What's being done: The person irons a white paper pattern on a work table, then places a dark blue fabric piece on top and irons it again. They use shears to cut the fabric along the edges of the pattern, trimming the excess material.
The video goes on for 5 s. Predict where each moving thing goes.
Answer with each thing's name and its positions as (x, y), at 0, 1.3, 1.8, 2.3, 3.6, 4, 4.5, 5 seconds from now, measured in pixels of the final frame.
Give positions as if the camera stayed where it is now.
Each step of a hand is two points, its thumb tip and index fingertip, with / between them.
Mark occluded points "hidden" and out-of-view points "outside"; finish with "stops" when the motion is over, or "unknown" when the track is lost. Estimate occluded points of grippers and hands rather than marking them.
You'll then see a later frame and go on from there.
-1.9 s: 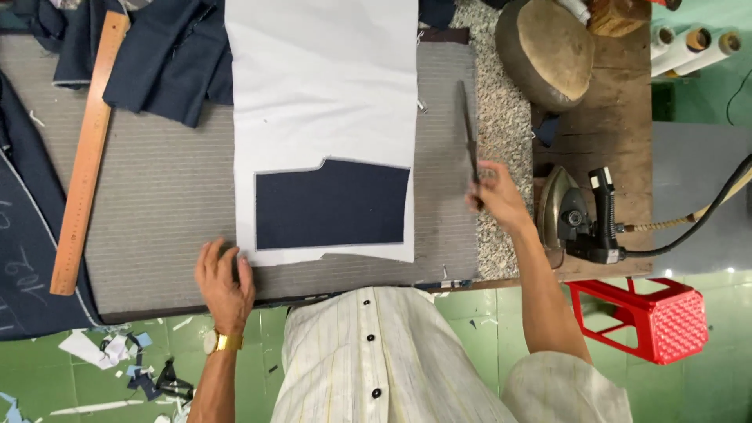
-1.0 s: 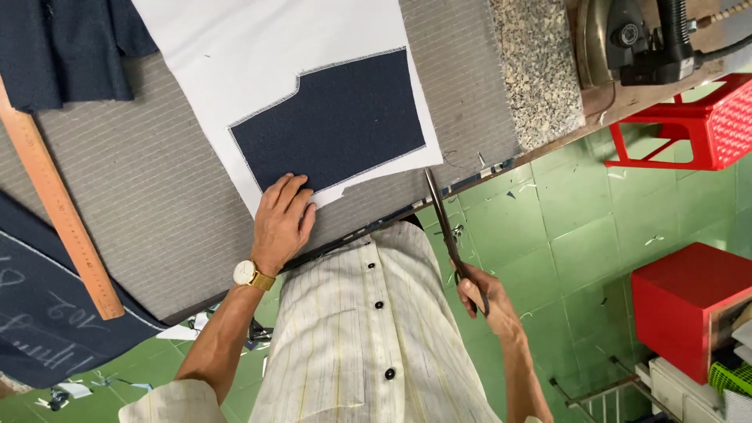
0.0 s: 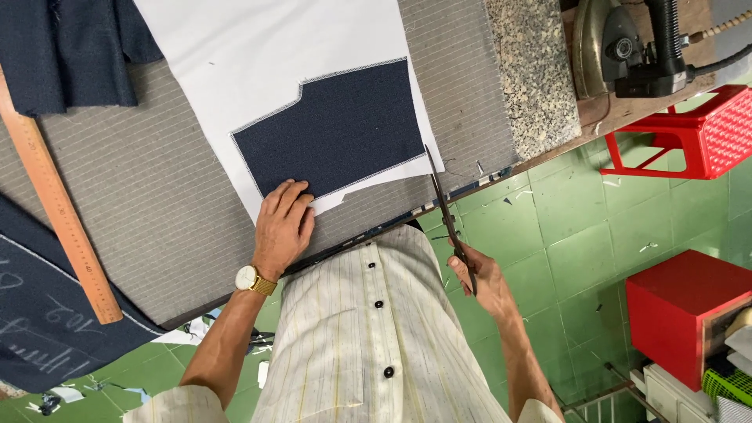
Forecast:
large black tailor's shears: (449, 221) (438, 197) (432, 187) (428, 174) (421, 156) (414, 141) (411, 136) (490, 195)
left hand: (312, 209)/(312, 199) (310, 209)/(312, 200) (309, 210)/(311, 200) (310, 210)/(311, 200) (310, 208)/(311, 200) (310, 208)/(311, 200) (309, 209)/(311, 200) (351, 194)/(351, 176)
right hand: (450, 259)/(451, 246) (435, 230)/(434, 229) (426, 222)/(426, 223) (420, 206)/(422, 211) (409, 183)/(412, 201) (398, 163)/(404, 187) (400, 159)/(398, 179) (466, 224)/(454, 222)

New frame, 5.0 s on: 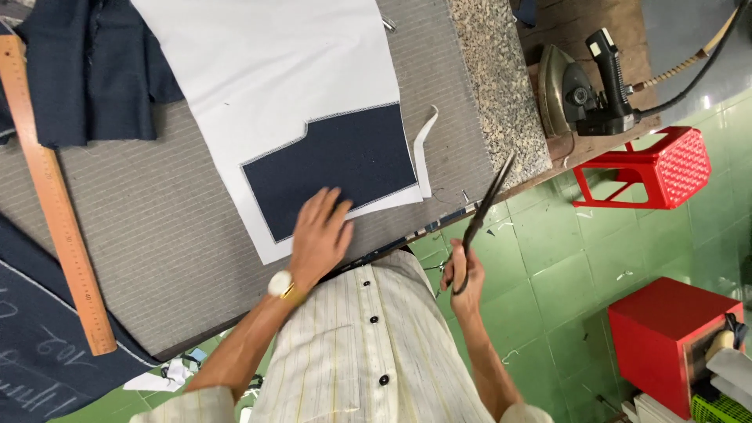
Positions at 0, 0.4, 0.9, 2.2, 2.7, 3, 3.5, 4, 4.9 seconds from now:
large black tailor's shears: (478, 220) (507, 288) (552, 209) (463, 90) (461, 88) (459, 87) (450, 88) (442, 88) (428, 90)
narrow white strip: (419, 149) (431, 139) hidden hidden hidden hidden hidden hidden hidden
left hand: (353, 220)/(353, 203) (450, 204)/(446, 172) (488, 235)/(497, 223) (417, 188)/(413, 185) stops
right hand: (458, 246)/(447, 246) (480, 308)/(475, 296) (528, 242)/(528, 225) (505, 91)/(490, 82) (500, 92)/(485, 82) (499, 91)/(486, 82) (486, 91)/(479, 82) (481, 97)/(472, 88) (465, 97)/(460, 89)

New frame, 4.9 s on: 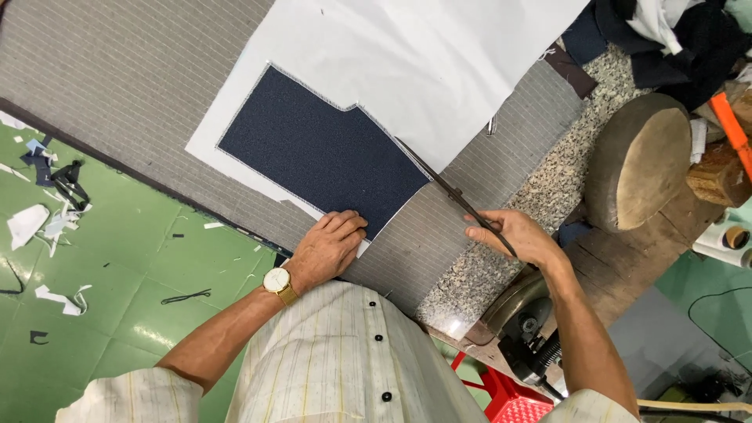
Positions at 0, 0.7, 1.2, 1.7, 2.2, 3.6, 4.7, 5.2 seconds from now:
large black tailor's shears: (455, 195) (441, 184) (433, 172) (427, 164) (426, 158) (441, 89) (409, 145) (393, 137)
right hand: (468, 233)/(473, 222) (455, 223)/(459, 215) (443, 209)/(451, 200) (435, 200)/(446, 193) (442, 199)/(450, 192) (482, 123)/(481, 82) (418, 182)/(431, 172) (402, 175)/(418, 167)

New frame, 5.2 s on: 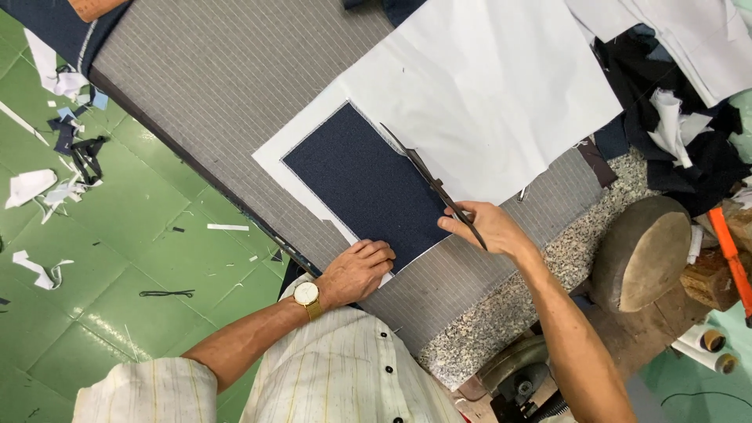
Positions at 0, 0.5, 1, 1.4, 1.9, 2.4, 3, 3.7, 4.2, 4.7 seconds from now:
large black tailor's shears: (436, 186) (432, 178) (419, 166) (407, 152) (399, 146) (420, 156) (496, 307) (491, 302) (483, 303) (485, 299)
large white sheet: (482, 94) (482, 94) (482, 94) (482, 94) (482, 94) (482, 94) (513, 106) (550, 76) (538, 72) (603, 34)
left hand: (386, 271)/(391, 268) (385, 273)/(391, 268) (384, 274)/(389, 268) (384, 274)/(391, 267) (383, 272)/(390, 268) (385, 207)/(380, 197) (392, 64)/(383, 72) (462, 72)/(488, 56) (478, 64)/(483, 68) outside
right hand: (440, 221)/(450, 217) (434, 211)/(445, 214) (423, 201)/(433, 205) (410, 186)/(420, 189) (401, 179)/(414, 187) (421, 200)/(425, 189) (484, 334)/(468, 311) (477, 329)/(463, 308) (469, 328)/(457, 308) (471, 325)/(460, 305)

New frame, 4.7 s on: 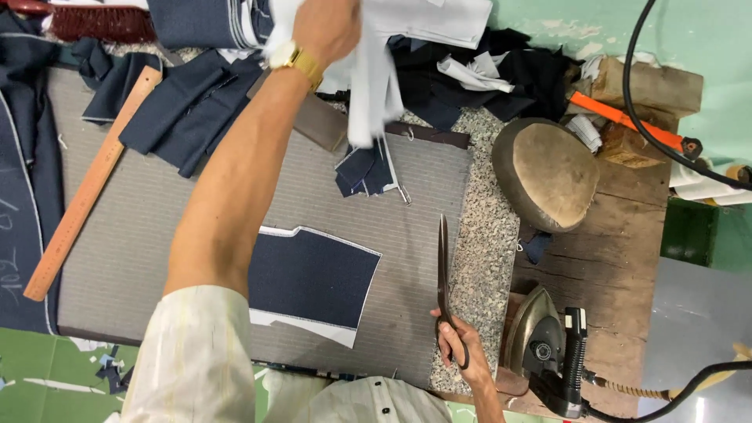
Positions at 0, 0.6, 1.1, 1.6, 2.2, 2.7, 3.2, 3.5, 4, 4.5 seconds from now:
large black tailor's shears: (443, 293) (440, 299) (409, 292) (277, 352) (180, 389) (182, 383) (180, 361) (182, 357) stops
large white sheet: (358, 65) (336, 75) (336, 75) (336, 75) hidden hidden hidden hidden hidden hidden
left hand: (325, 41)/(331, 43) (314, 170)/(310, 153) (180, 356)/(175, 348) (152, 310)/(155, 300) (157, 305)/(164, 292) (157, 316)/(166, 309) (179, 309)/(186, 313) stops
right hand: (442, 324)/(430, 312) (431, 334)/(428, 315) (408, 336)/(407, 311) (271, 397)/(274, 366) outside/(174, 406) outside/(170, 407) (154, 399)/(169, 386) (155, 395)/(169, 384) (154, 390)/(166, 381) (153, 387)/(165, 381)

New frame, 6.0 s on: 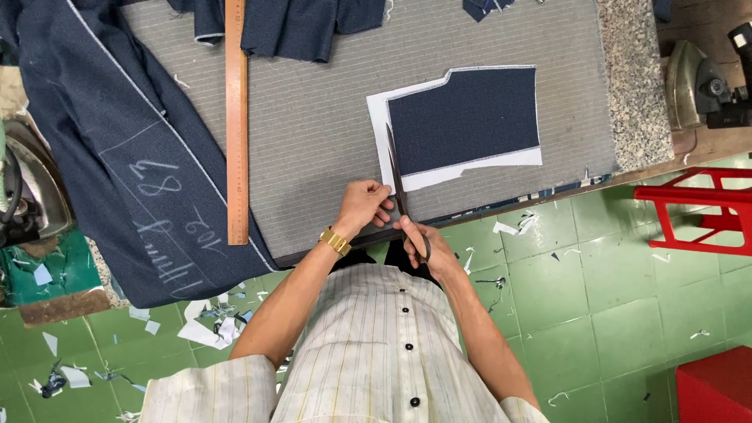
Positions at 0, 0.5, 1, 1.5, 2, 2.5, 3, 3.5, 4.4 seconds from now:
large black tailor's shears: (399, 194) (398, 186) (396, 175) (395, 166) (439, 214) (517, 190) (539, 183) (566, 187) (628, 154)
narrow white strip: hidden hidden (381, 143) (380, 143) (382, 144) (390, 153) (387, 358) stops
left hand: (390, 189)/(390, 196) (390, 189)/(390, 197) (390, 189)/(390, 197) (388, 187)/(389, 196) (389, 188)/(389, 196) (387, 201)/(387, 202) (386, 286)/(375, 289) (444, 133)/(448, 120) (492, 185)/(487, 182)
right hand: (403, 215)/(394, 231) (400, 208)/(395, 225) (396, 194)/(394, 216) (395, 182)/(394, 207) (456, 231)/(444, 259) (545, 213)/(504, 220) (567, 203)/(530, 211) (585, 210)/(549, 209) (674, 175)/(630, 170)

